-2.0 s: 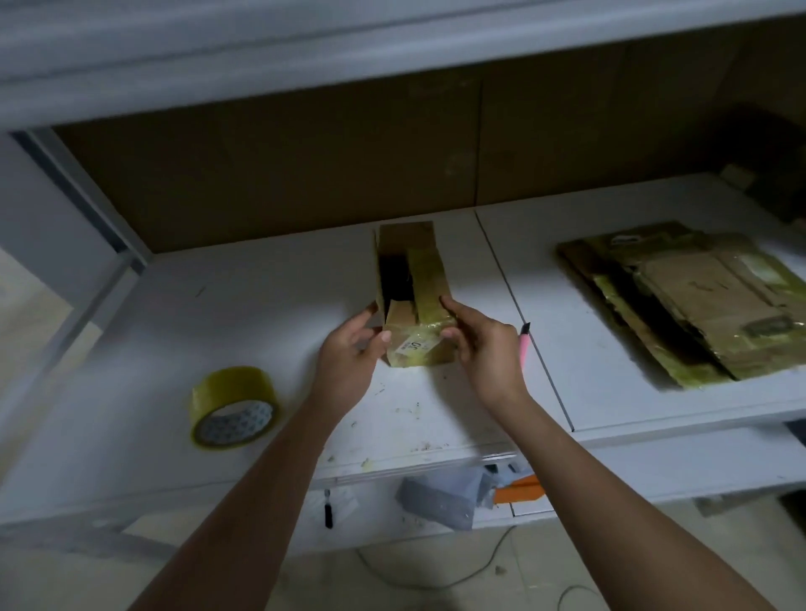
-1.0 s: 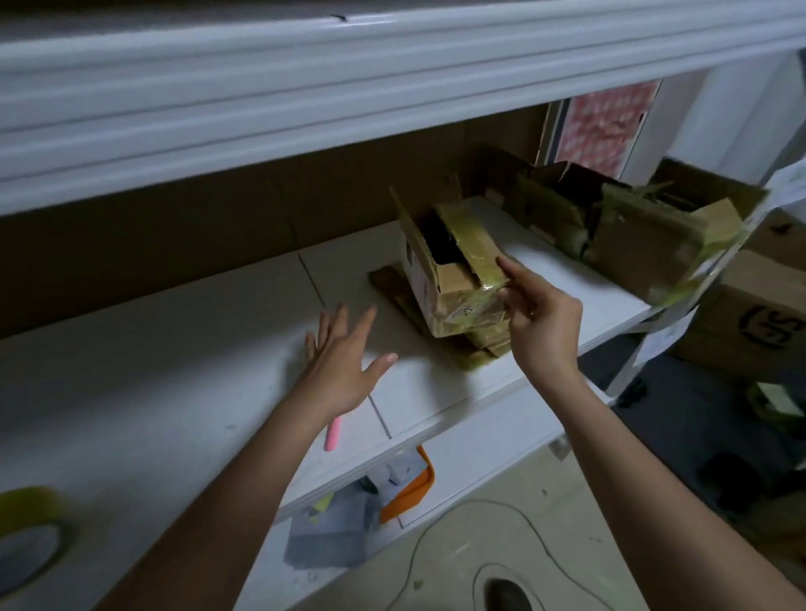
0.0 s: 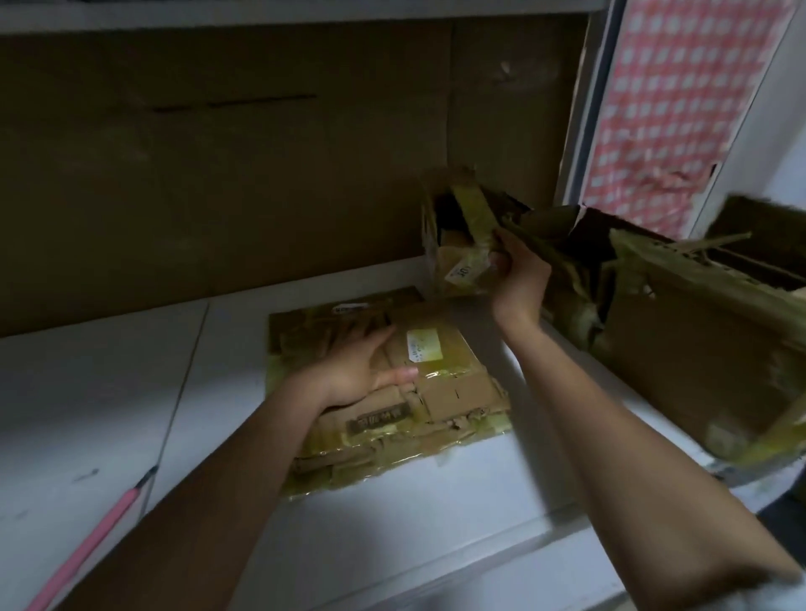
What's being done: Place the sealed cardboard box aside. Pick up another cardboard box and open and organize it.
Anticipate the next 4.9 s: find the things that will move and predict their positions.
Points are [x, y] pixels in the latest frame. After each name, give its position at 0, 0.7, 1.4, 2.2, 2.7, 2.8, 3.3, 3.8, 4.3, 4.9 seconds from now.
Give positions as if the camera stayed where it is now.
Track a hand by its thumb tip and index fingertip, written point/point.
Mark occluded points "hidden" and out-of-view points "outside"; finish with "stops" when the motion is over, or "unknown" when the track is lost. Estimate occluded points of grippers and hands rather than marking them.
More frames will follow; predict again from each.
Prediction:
small open cardboard box: [462, 239] [444, 251] stops
cardboard box with barcode label: [393, 391] [376, 384] [310, 413] outside hidden hidden outside outside outside outside
left hand: [418, 372]/[398, 321] [401, 359]/[382, 313] [258, 420]/[233, 392] outside unknown
right hand: [508, 251]/[497, 227] [437, 318]/[452, 319] [395, 379]/[423, 366] [58, 428]/[35, 464] outside outside outside outside outside outside

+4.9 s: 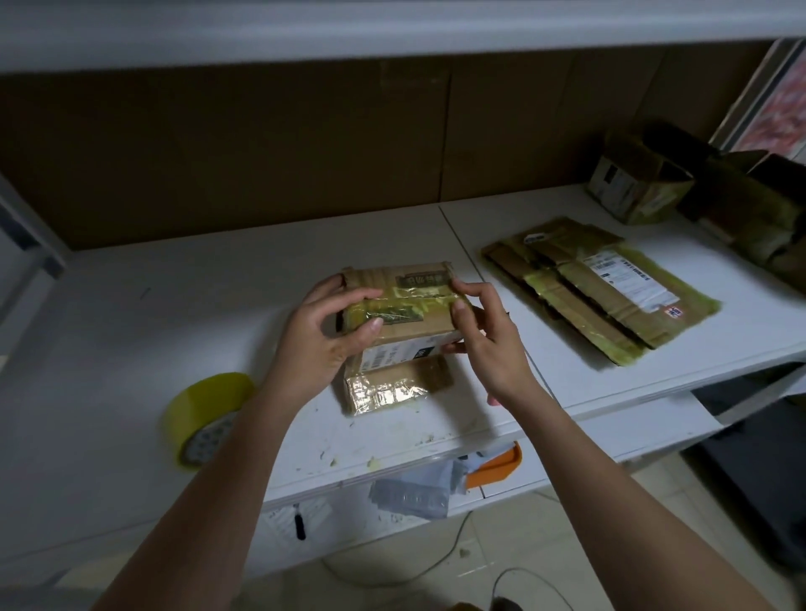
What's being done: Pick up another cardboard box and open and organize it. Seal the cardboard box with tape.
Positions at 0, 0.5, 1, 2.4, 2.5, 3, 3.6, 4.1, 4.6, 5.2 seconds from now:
cardboard box with barcode label: [399, 330] [415, 363] [418, 364] [433, 361] stops
yellow tape roll: [212, 420] [212, 420] [212, 420] [212, 420] [212, 420] [217, 421] [215, 423] [218, 416] [184, 334] [389, 305]
left hand: [381, 320]/[383, 293] [389, 345]/[393, 319] [373, 327]/[374, 303] [321, 311]/[329, 290] [294, 311]/[304, 291] [198, 406]/[205, 384] [190, 410]/[197, 385] [195, 416]/[207, 385] [110, 328]/[137, 291] [387, 250]/[392, 239]
right hand: [456, 300]/[449, 289] [466, 322]/[458, 316] [464, 310]/[469, 323] [500, 281]/[488, 298] [490, 264]/[481, 268] [293, 380]/[270, 361] [295, 396]/[273, 405] [313, 394]/[288, 395] [293, 279]/[274, 283] [449, 296]/[453, 278]

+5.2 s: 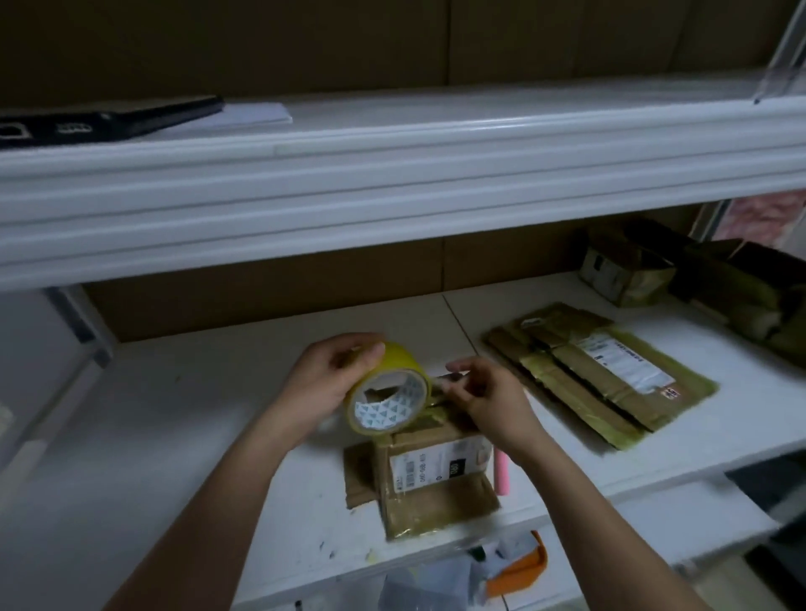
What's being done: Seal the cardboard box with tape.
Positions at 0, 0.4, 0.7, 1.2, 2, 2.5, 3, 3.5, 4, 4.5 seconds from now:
cardboard box with barcode label: [432, 454] [432, 454] [432, 454] [432, 454] [432, 454] [429, 447] [413, 446] [410, 444] [413, 420] [406, 409]
yellow tape roll: [385, 391] [400, 383] [409, 377] [411, 384] [422, 386] [402, 388] [349, 410] [322, 450] [334, 465] [337, 495]
left hand: [381, 344]/[387, 334] [397, 430]/[381, 376] [400, 416]/[389, 374] [393, 427]/[389, 378] [397, 428]/[400, 386] [363, 404]/[370, 354] [322, 415]/[344, 371] [313, 456]/[331, 414] [331, 431]/[334, 426] [365, 439]/[362, 443]
right hand: [441, 382]/[446, 365] [454, 377]/[450, 372] [469, 379]/[467, 365] [477, 389]/[484, 384] [445, 449]/[470, 373] [437, 448]/[458, 376] [408, 459]/[418, 379] [416, 452]/[421, 387] [361, 455]/[380, 390] [400, 424]/[391, 386]

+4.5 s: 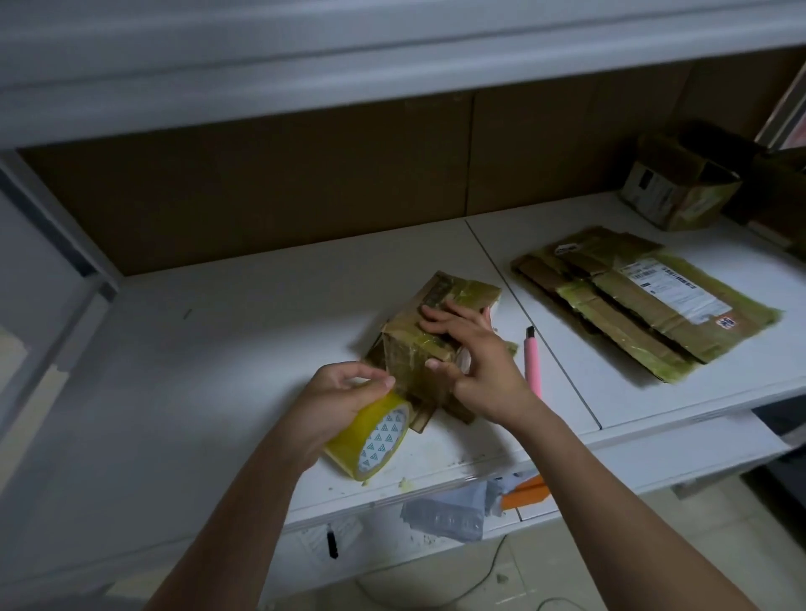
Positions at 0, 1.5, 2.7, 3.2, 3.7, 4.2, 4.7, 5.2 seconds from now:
yellow tape roll: [370, 433] [373, 438] [375, 442] [356, 446] [368, 444] [339, 465] [284, 471] [201, 476]
pink utility knife: [533, 363] [533, 363] [466, 379] [465, 383] [541, 376] stops
left hand: [394, 374]/[391, 378] [400, 373]/[392, 385] [391, 378]/[386, 382] [368, 380]/[365, 390] [383, 378]/[380, 386] [359, 389]/[369, 404] [289, 419]/[286, 385] [228, 418]/[215, 435]
right hand: [430, 359]/[421, 319] [528, 334]/[510, 315] [434, 376]/[434, 376] [433, 383]/[440, 393] [555, 379]/[537, 346] [373, 413]/[370, 418] [313, 404]/[322, 430] [294, 398]/[308, 412]

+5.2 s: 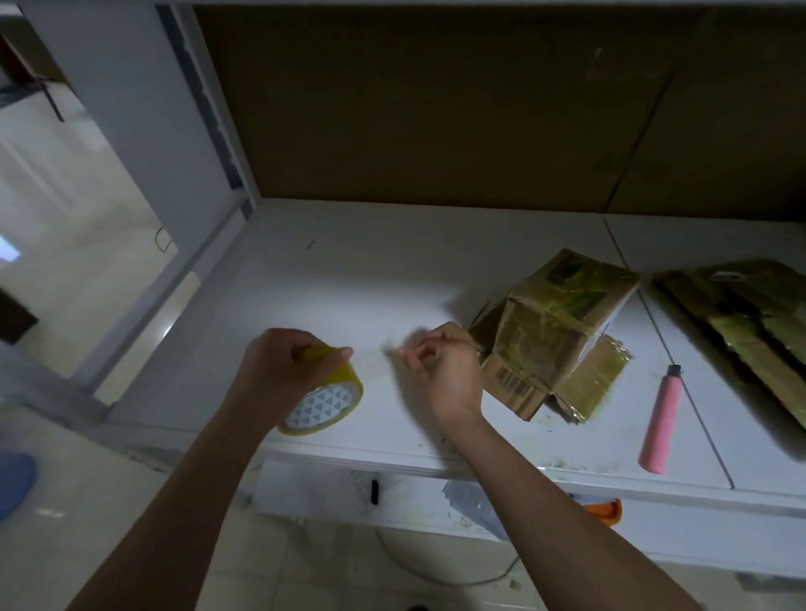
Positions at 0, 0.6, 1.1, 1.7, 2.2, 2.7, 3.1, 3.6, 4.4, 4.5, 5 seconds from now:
cardboard box with barcode label: [562, 328] [562, 328] [562, 345] [557, 346] [558, 346] [554, 346] [561, 349] [558, 348] [555, 339] stops
yellow tape roll: [320, 393] [345, 382] [345, 382] [345, 382] [345, 382] [345, 382] [345, 382] [345, 382] [336, 384] stops
left hand: [348, 349]/[332, 361] [378, 334]/[358, 306] [528, 363]/[575, 317] [546, 369]/[573, 327] [551, 372]/[569, 331] [546, 386]/[565, 331] [560, 363]/[570, 335] [543, 344]/[563, 313] [351, 349]/[351, 356] [351, 351]/[353, 356] [351, 353]/[353, 340]
right hand: [401, 349]/[411, 366] [460, 349]/[452, 317] [593, 374]/[576, 326] [551, 382]/[571, 333] [558, 369]/[572, 333] [557, 381]/[567, 335] [580, 358]/[569, 339] [588, 349]/[567, 329] [398, 354]/[377, 342] [397, 355]/[376, 345] [419, 355]/[393, 354]

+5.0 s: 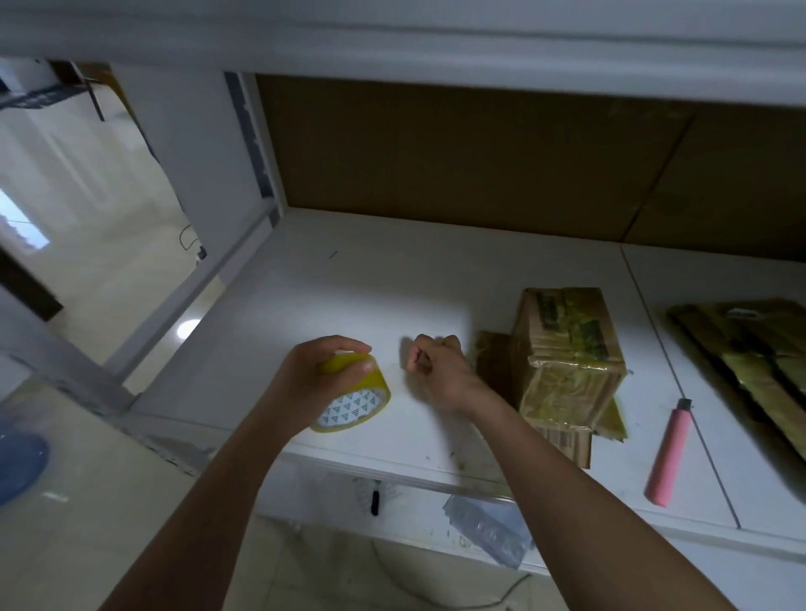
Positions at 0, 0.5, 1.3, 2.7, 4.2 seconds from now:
cardboard box with barcode label: [565, 365] [565, 365] [565, 365] [565, 365] [539, 334]
yellow tape roll: [349, 392] [324, 363] [512, 361] [473, 377] [447, 405]
left hand: [369, 363]/[371, 351] [335, 368]/[334, 317] [541, 320]/[565, 315] [501, 363]/[512, 354] [492, 360]/[491, 363]
right hand: [432, 369]/[407, 366] [413, 324]/[407, 328] [640, 343]/[670, 318] [628, 378]/[647, 377] [546, 355]/[547, 345]

